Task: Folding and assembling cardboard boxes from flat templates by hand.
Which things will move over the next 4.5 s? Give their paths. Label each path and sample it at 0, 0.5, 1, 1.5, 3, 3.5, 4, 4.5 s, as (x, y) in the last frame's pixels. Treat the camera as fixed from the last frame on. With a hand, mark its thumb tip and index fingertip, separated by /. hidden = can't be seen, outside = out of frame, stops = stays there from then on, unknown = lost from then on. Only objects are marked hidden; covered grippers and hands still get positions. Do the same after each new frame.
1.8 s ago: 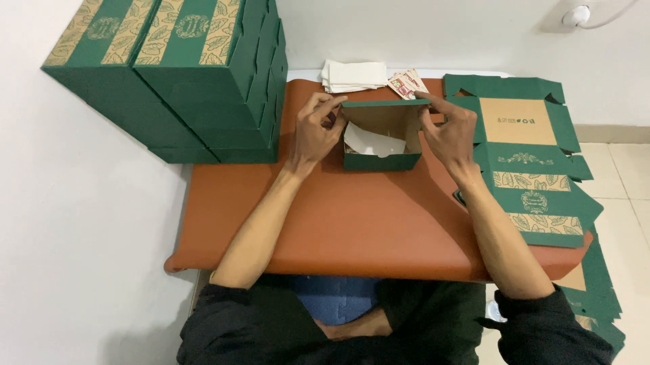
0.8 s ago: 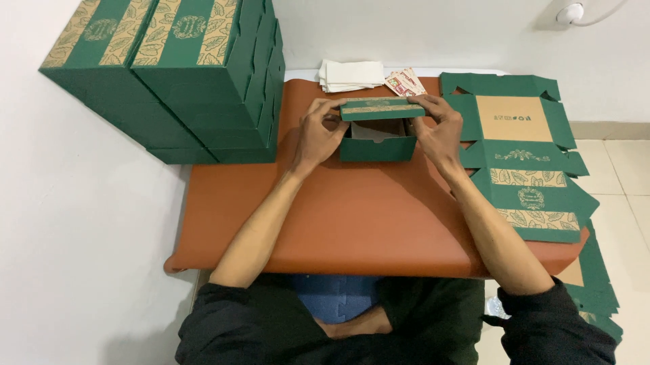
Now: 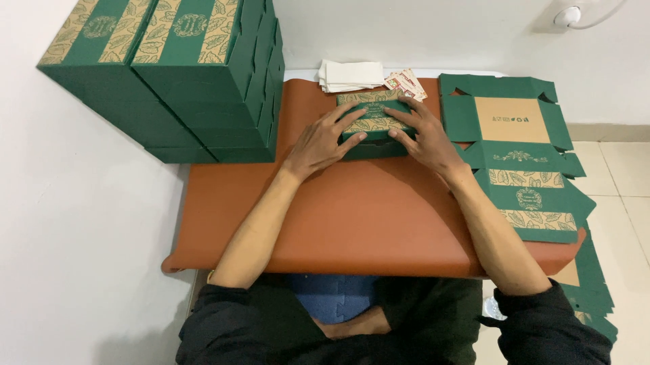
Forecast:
assembled green cardboard box: (374, 125) (373, 124) (372, 126) (371, 126) (359, 92) outside outside outside
left hand: (361, 133)/(366, 111) (365, 160)/(366, 117) (363, 156)/(371, 116) (359, 161)/(356, 103) (375, 137)/(329, 75) (183, 25)/outside outside unknown
right hand: (389, 129)/(384, 109) (382, 145)/(384, 115) (375, 145)/(368, 122) (374, 143)/(368, 124) (409, 136)/(430, 94) (380, 131)/(389, 98) (382, 131)/(387, 97) (390, 138)/(397, 109)

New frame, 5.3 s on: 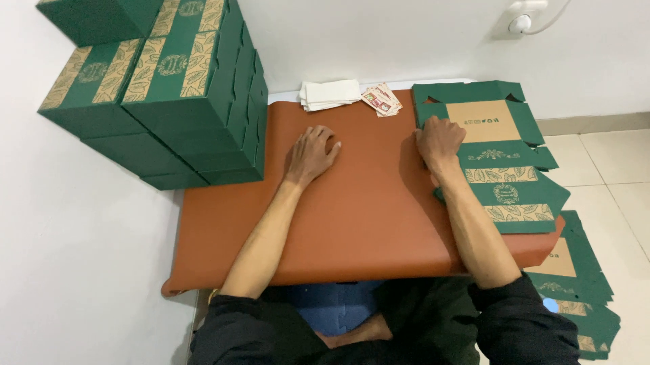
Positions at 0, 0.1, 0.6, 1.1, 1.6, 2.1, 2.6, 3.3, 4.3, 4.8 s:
flat green and brown box template: (495, 155) (492, 154) (479, 155) (464, 60) (366, 182) (360, 194) (357, 192) stops
left hand: (337, 143)/(331, 136) (335, 143)/(331, 137) (334, 145)/(330, 139) (329, 136)/(320, 116) (320, 130)/(305, 105) (323, 143)/(296, 112) (357, 187)/(356, 142) (360, 190)/(358, 149) (341, 151)/(340, 175) (349, 156)/(350, 176)
right hand: (423, 131)/(432, 136) (421, 131)/(436, 134) (428, 118)/(436, 115) (535, 22)/(532, 12) (418, 129)/(416, 129) (402, 149)/(419, 166) (403, 140)/(413, 139) (383, 179)/(379, 166) (359, 185)/(365, 183) (359, 175)/(372, 188)

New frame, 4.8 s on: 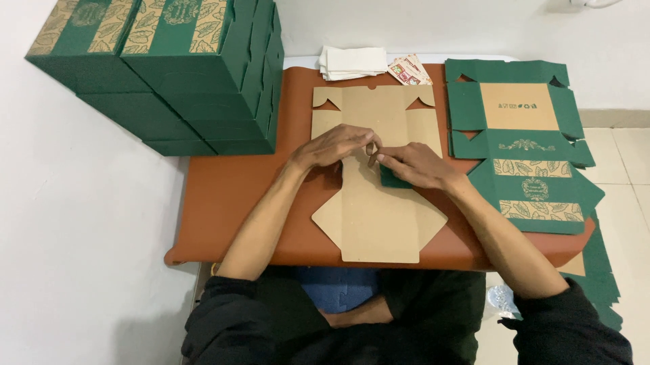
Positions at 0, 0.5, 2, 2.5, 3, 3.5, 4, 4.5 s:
left hand: (372, 132)/(370, 154) (346, 174)/(350, 176) (354, 215)/(363, 179) (359, 208)/(368, 193) (338, 206)/(347, 198) (351, 218)/(345, 200) (356, 209)/(348, 195) (364, 147)/(363, 143)
right hand: (381, 154)/(392, 169) (437, 187)/(443, 183) (402, 228)/(397, 204) (400, 233)/(404, 198) (387, 276)/(392, 233) (371, 239)/(394, 231) (373, 266)/(384, 233) (403, 264)/(396, 258)

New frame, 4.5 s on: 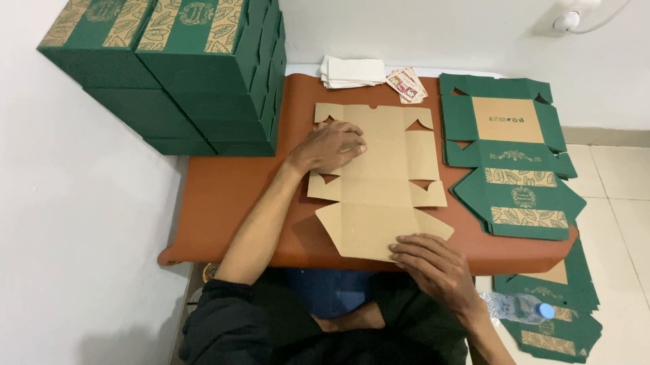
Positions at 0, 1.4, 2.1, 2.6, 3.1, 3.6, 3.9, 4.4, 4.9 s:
flat green and brown box template: (376, 185) (372, 173) (371, 171) (373, 166) (371, 153) (372, 135) (372, 139) (371, 147) (369, 153)
left hand: (362, 152)/(360, 149) (351, 153)/(338, 126) (372, 155)/(369, 126) (357, 175)/(356, 120) (352, 163)/(347, 100) (355, 126)/(340, 72) (350, 136)/(347, 130) (334, 148)/(362, 147) (359, 150)/(358, 148)
right hand: (400, 264)/(394, 258) (368, 148)/(373, 127) (376, 144)/(373, 122) (384, 165)/(390, 125) (390, 154)/(396, 114) (403, 133)/(420, 89) (408, 139)/(408, 137) (401, 147)/(385, 154) (379, 162)/(381, 157)

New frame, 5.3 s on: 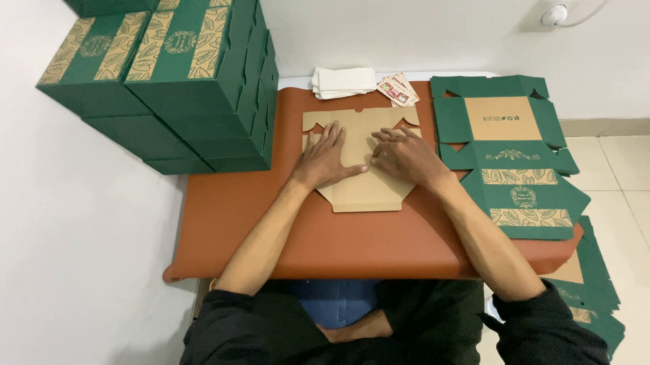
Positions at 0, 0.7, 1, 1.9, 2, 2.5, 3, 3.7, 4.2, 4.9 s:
flat green and brown box template: (364, 160) (366, 205) (361, 203) (358, 191) (359, 190) (347, 194) (352, 199) (354, 189) (361, 178) (360, 172)
left hand: (364, 169)/(343, 130) (356, 199)/(372, 166) (345, 189)/(335, 132) (345, 179)/(336, 123) (344, 178)/(336, 122) (343, 177)/(333, 117) (365, 181)/(356, 151) (336, 163)/(348, 143) (353, 151)/(357, 139) (353, 145)/(358, 135)
right hand: (373, 161)/(376, 156) (372, 161)/(366, 144) (370, 157)/(363, 140) (371, 147)/(363, 132) (371, 147)/(364, 132) (379, 146)/(386, 145) (364, 173)/(364, 138) (405, 148)/(410, 144) (407, 136)/(430, 138) (419, 206)/(425, 192)

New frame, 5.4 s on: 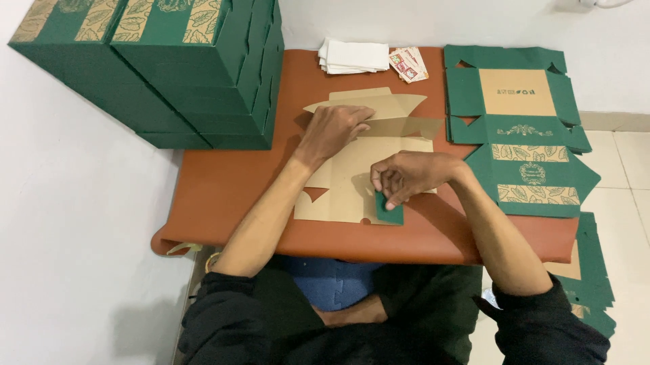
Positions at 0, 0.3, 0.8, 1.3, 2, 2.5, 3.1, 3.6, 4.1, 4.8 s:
flat green and brown box template: (368, 155) (366, 155) (365, 155) (366, 156) (370, 156) (374, 160) (377, 153) (370, 140) (370, 138) (372, 145)
left hand: (364, 126)/(369, 117) (364, 127)/(369, 114) (360, 109)/(360, 98) (310, 196)/(293, 186) (367, 225)/(345, 193) (318, 217)/(326, 195) (367, 212)/(363, 199) (361, 173)/(358, 146) (367, 181)/(364, 153) (383, 207)/(371, 202)
right hand: (393, 209)/(382, 191) (383, 212)/(378, 195) (346, 173)/(365, 171) (351, 167)/(361, 161) (357, 165)/(361, 159) (423, 213)/(406, 197) (394, 214)/(385, 197) (368, 156)/(376, 146) (372, 141)/(379, 140) (423, 109)/(435, 141)

